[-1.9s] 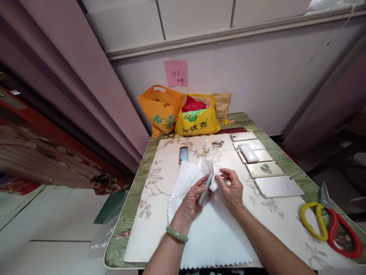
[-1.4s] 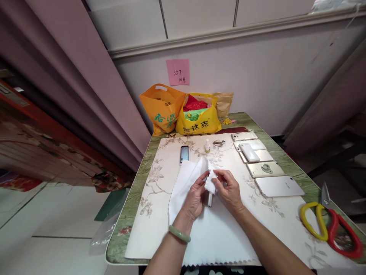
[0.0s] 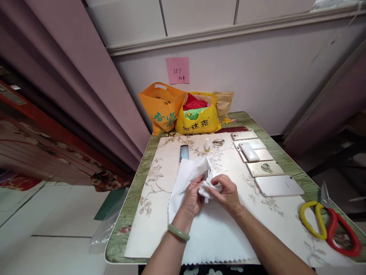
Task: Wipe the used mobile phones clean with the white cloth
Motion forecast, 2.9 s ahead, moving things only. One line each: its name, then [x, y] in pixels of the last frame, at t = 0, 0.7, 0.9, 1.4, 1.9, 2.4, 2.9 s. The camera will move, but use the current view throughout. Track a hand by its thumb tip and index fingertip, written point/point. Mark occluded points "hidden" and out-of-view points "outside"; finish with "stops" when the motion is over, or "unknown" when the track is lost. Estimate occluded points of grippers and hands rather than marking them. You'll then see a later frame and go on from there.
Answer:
silver keypad mobile phone: [206, 195] [210, 197] [203, 190] [197, 184] [200, 195] stops
left hand: [206, 181]/[208, 173] [212, 189]/[214, 182] [201, 179]/[208, 179] [193, 174]/[202, 173] [196, 176]/[204, 174] stops
right hand: [209, 187]/[214, 186] [216, 174]/[222, 180] [217, 174]/[220, 178] [207, 194]/[201, 189] [201, 200]/[197, 179] [203, 200]/[197, 183] [203, 194]/[199, 179]

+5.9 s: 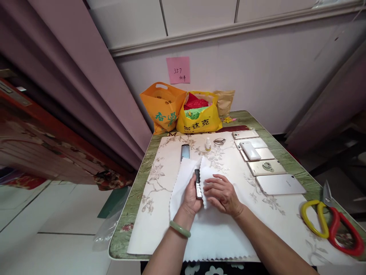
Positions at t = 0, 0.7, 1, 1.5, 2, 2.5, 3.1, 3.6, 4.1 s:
silver keypad mobile phone: hidden [197, 179] [203, 178] [203, 177] [212, 177] [211, 179] [207, 176] [212, 171] [209, 171]
white cloth with zigzag edges: [212, 218] [212, 216] [213, 216] [214, 215] [214, 214] [215, 213] [219, 205] [221, 205] [215, 203]
right hand: [207, 198]/[204, 196] [207, 187]/[209, 185] [207, 187]/[213, 190] [216, 174]/[215, 185] [228, 168]/[224, 178] [229, 171]/[223, 176] [228, 152]/[226, 159] [231, 162]/[234, 158] [228, 164]/[223, 167]

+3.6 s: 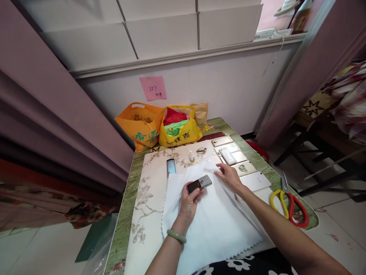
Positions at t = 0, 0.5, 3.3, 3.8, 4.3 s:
silver keypad mobile phone: [199, 185] [197, 187] hidden hidden [183, 189]
white cloth with zigzag edges: [212, 215] [206, 217] [199, 227] stops
left hand: [199, 190]/[192, 184] [193, 187]/[191, 184] [180, 184]/[191, 179] stops
right hand: [215, 173]/[216, 168] [212, 178]/[209, 179] [184, 202]/[184, 181] [187, 227]/[186, 194] [188, 213]/[188, 186]

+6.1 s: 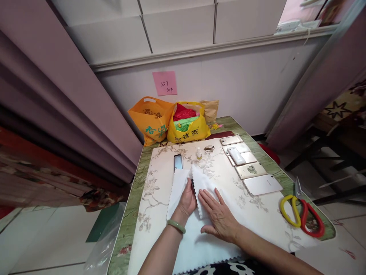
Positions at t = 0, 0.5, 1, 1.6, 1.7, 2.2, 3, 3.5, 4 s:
right hand: [201, 226]/[199, 195] [199, 203]/[199, 181] [196, 197]/[195, 178] [193, 211]/[191, 186] [194, 202]/[193, 180] [197, 216]/[195, 190] [209, 187]/[206, 186] [200, 208]/[195, 205] [198, 198]/[190, 186]

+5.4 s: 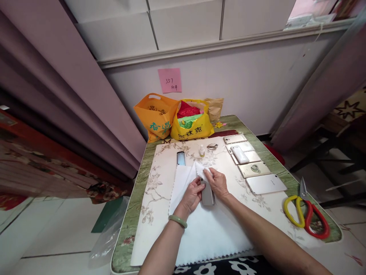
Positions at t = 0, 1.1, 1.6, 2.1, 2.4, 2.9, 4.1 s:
silver keypad mobile phone: [206, 192] [197, 189] [197, 188] [198, 187] [199, 187] hidden [190, 218]
white cloth with zigzag edges: [209, 216] [205, 217] [204, 216] [204, 216] [206, 216] [205, 218] [219, 230]
left hand: [205, 185]/[205, 177] [194, 176]/[200, 174] [193, 178]/[200, 177] [186, 179]/[195, 172] [187, 175]/[201, 171] unknown
right hand: [206, 170]/[208, 178] [203, 193]/[203, 184] [202, 190]/[199, 183] [187, 188]/[189, 173] [202, 178]/[203, 166] [198, 200]/[196, 185] [248, 213]/[239, 218]

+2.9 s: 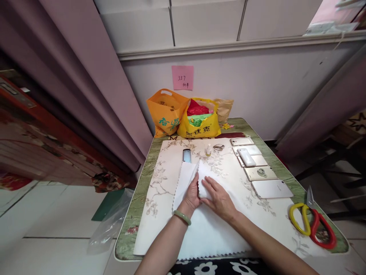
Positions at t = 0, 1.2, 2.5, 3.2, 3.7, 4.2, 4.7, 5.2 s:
silver keypad mobile phone: hidden [195, 213] [155, 242] [193, 187] [211, 183] [210, 185] [209, 187] [207, 189]
white cloth with zigzag edges: [209, 215] [226, 227] [219, 210] [213, 214] [218, 209] [216, 218] [212, 217] [214, 214]
right hand: [203, 197]/[202, 182] [259, 212]/[249, 216] [271, 235]/[258, 236] [229, 171]/[236, 165] [238, 166]/[239, 166] [224, 193]/[220, 181] [198, 196]/[197, 179] [209, 188]/[208, 173]

